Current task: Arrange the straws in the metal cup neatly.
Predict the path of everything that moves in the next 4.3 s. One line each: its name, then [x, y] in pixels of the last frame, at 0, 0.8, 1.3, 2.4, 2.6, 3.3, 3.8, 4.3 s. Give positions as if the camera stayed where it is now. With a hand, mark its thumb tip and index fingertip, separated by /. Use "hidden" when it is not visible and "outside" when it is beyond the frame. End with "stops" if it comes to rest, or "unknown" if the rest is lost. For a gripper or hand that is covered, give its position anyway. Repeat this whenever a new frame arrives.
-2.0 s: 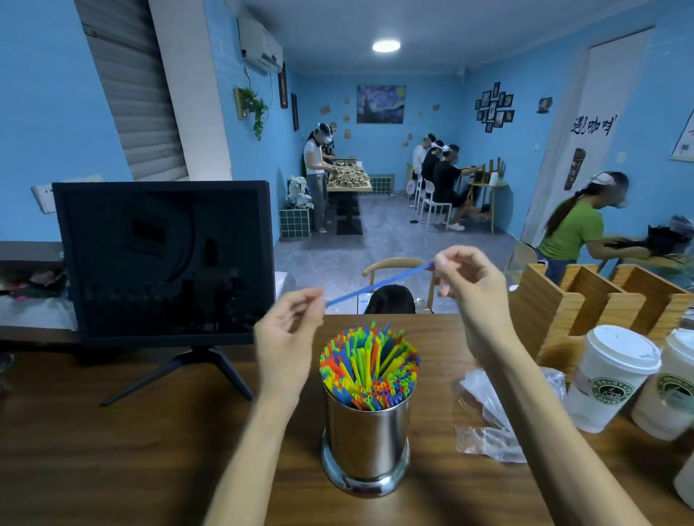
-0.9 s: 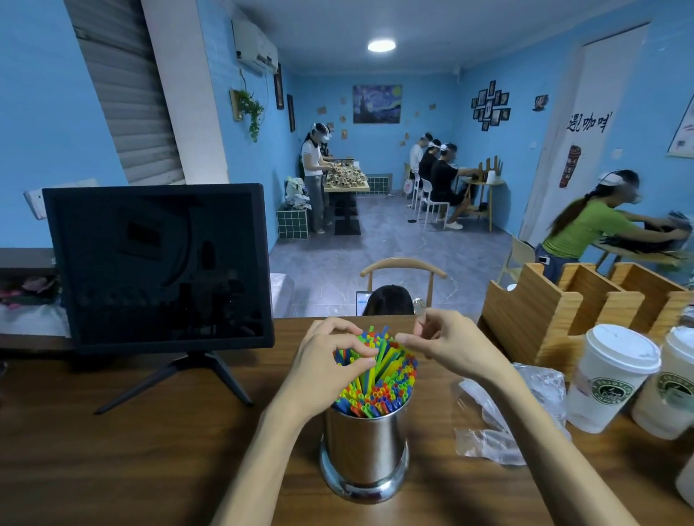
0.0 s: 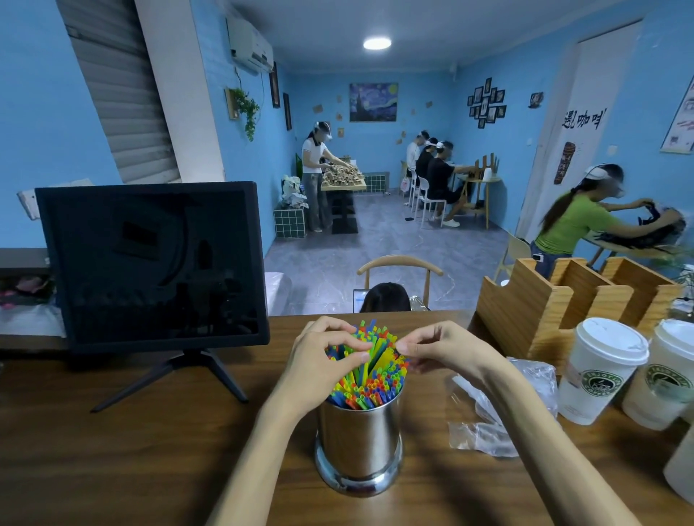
red and blue straw pair: hidden hidden [398, 339] [358, 296] [335, 299] [352, 338] hidden hidden
left hand: [368, 352]/[371, 345] [367, 352]/[370, 345] [367, 352]/[371, 343] [320, 297]/[319, 288] [300, 278]/[296, 267] [352, 305]/[355, 280] [372, 353]/[376, 339] [393, 379]/[386, 368]
right hand: [397, 346]/[391, 350] [398, 343]/[393, 353] [402, 325]/[405, 329] [423, 302]/[423, 296] [397, 324]/[396, 322] [392, 340]/[393, 340] [396, 347]/[402, 348] [399, 353]/[405, 346]

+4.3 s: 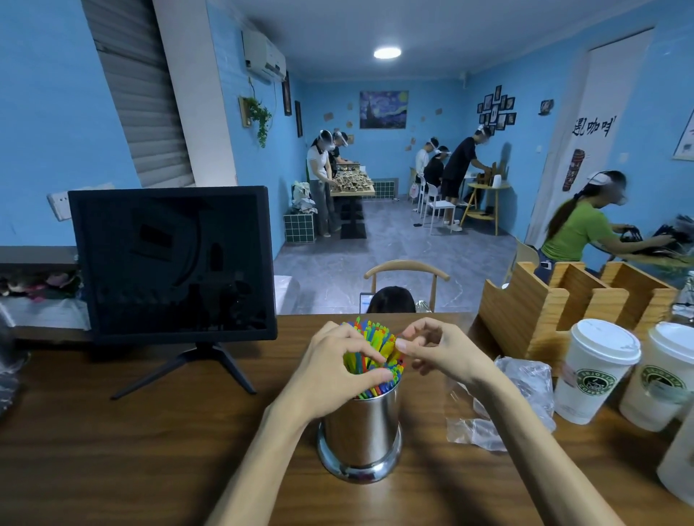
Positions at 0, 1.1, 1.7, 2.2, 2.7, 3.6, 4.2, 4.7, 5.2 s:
blue straw: hidden hidden hidden hidden hidden [371, 303] [393, 300] hidden hidden
left hand: [390, 369]/[384, 359] [373, 367]/[378, 359] [367, 363]/[370, 353] [362, 361]/[365, 354] [382, 362]/[376, 355] [297, 286]/[293, 275] [343, 363]/[348, 359] [333, 362]/[333, 352] [359, 395]/[360, 376]
right hand: [397, 346]/[404, 340] [397, 359]/[392, 352] [394, 387]/[389, 361] [384, 384]/[383, 363] [387, 384]/[382, 368] [407, 321]/[401, 322] [390, 292]/[399, 250] [363, 343]/[367, 350] [370, 350]/[367, 346]

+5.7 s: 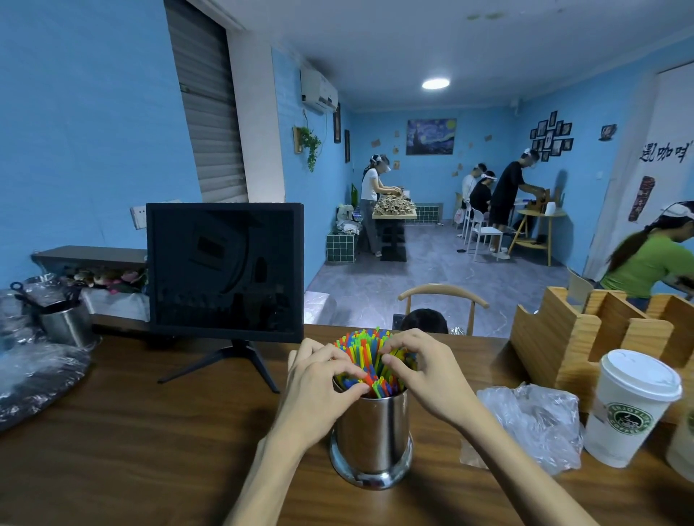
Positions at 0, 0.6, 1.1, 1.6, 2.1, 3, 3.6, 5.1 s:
red straw: hidden hidden hidden hidden [360, 345] [355, 311] [385, 350] hidden
left hand: [373, 383]/[367, 373] [363, 383]/[355, 375] [377, 383]/[370, 370] [380, 378]/[378, 369] [348, 316]/[345, 311] [294, 317]/[295, 313] [349, 387]/[349, 368] [322, 333]/[318, 324]
right hand: [385, 358]/[383, 355] [349, 398]/[363, 374] [370, 385]/[372, 376] [377, 386]/[385, 369] [364, 380]/[370, 372] [380, 306]/[386, 300] [386, 324]/[387, 320] [333, 320]/[333, 330]

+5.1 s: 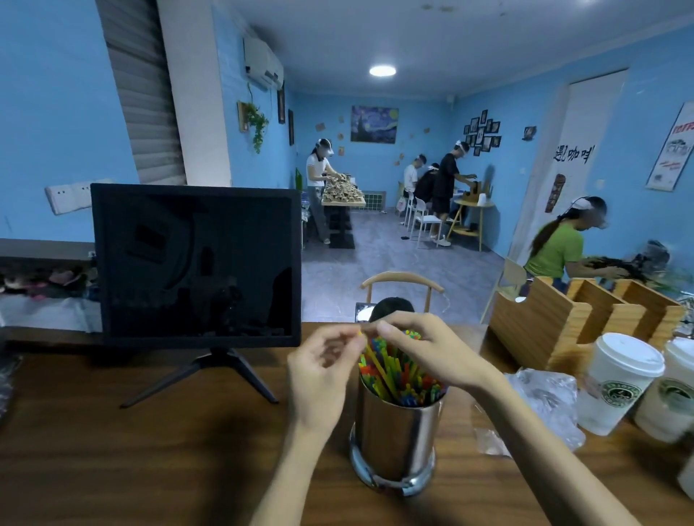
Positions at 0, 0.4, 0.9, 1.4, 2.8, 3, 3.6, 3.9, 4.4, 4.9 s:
yellow straw: [376, 364] [358, 299] [436, 305] [431, 322] hidden hidden hidden hidden hidden hidden
yellow straw: hidden hidden hidden hidden hidden hidden [367, 315] [401, 312] [446, 310] [454, 307]
left hand: [362, 341]/[361, 331] [308, 281]/[299, 278] [395, 384]/[392, 377] [357, 316]/[357, 305] [399, 376]/[393, 374] [396, 373]/[392, 367] [324, 288]/[312, 278] [333, 302]/[323, 303] [393, 397]/[377, 384] [398, 390]/[386, 379]
right hand: [376, 326]/[369, 336] [414, 323]/[402, 327] [467, 282]/[462, 290] [425, 324]/[426, 299] [410, 339]/[410, 340] [413, 339]/[405, 333] [409, 335]/[392, 342] [437, 314]/[441, 316] [468, 280]/[460, 265] [470, 278]/[463, 259]

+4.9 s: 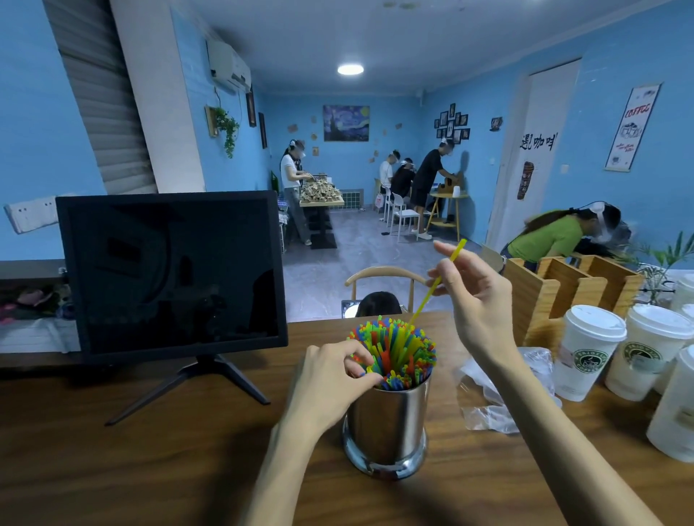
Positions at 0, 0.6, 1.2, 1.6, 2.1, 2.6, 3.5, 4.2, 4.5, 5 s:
yellow straw: [430, 291] [395, 331] hidden hidden hidden hidden hidden hidden hidden hidden
pair of yellow straws: hidden hidden [362, 302] [366, 285] [420, 292] [436, 286] hidden hidden hidden hidden
blue straw: hidden hidden hidden hidden hidden hidden [349, 302] [449, 275] [413, 313] hidden
left hand: [385, 375]/[372, 367] [382, 374]/[371, 365] [332, 266]/[326, 248] [300, 273]/[290, 265] [373, 345]/[372, 345] [380, 375]/[378, 367] [291, 270]/[295, 270] [399, 382]/[388, 374] [391, 382]/[393, 374] [352, 318]/[349, 311]
right hand: [443, 263]/[436, 245] [387, 335]/[381, 330] [397, 329]/[379, 322] [420, 299]/[411, 289] [442, 248]/[443, 228] [457, 247]/[473, 218] [394, 319]/[381, 333] [476, 238]/[496, 229] [406, 303]/[409, 289] [403, 313]/[387, 318]

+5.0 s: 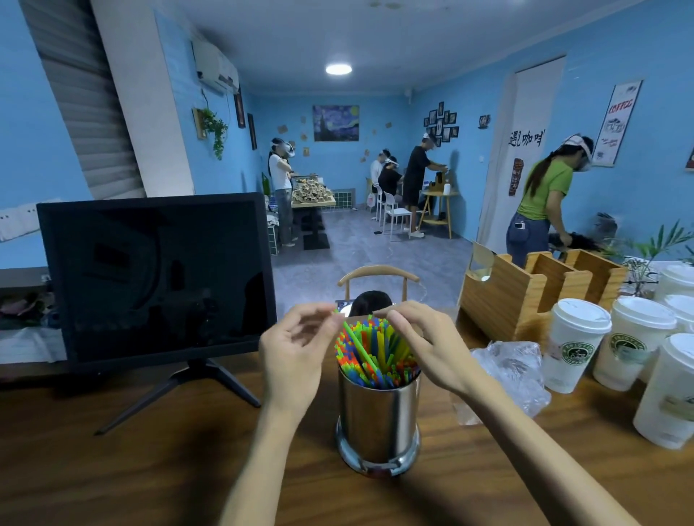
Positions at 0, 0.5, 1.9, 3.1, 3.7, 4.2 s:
green straw: [359, 346] [337, 305] hidden hidden hidden hidden
small bunch of blue straws: hidden hidden hidden [369, 337] [337, 298] [388, 283]
left hand: [341, 318]/[337, 312] [281, 283]/[274, 281] [379, 371]/[376, 364] [371, 339]/[364, 325] [300, 269]/[293, 258] [319, 307]/[317, 309]
right hand: [391, 312]/[376, 318] [382, 322]/[374, 323] [374, 331]/[372, 341] [371, 348]/[376, 348] [378, 339]/[376, 353] [432, 260]/[420, 257]

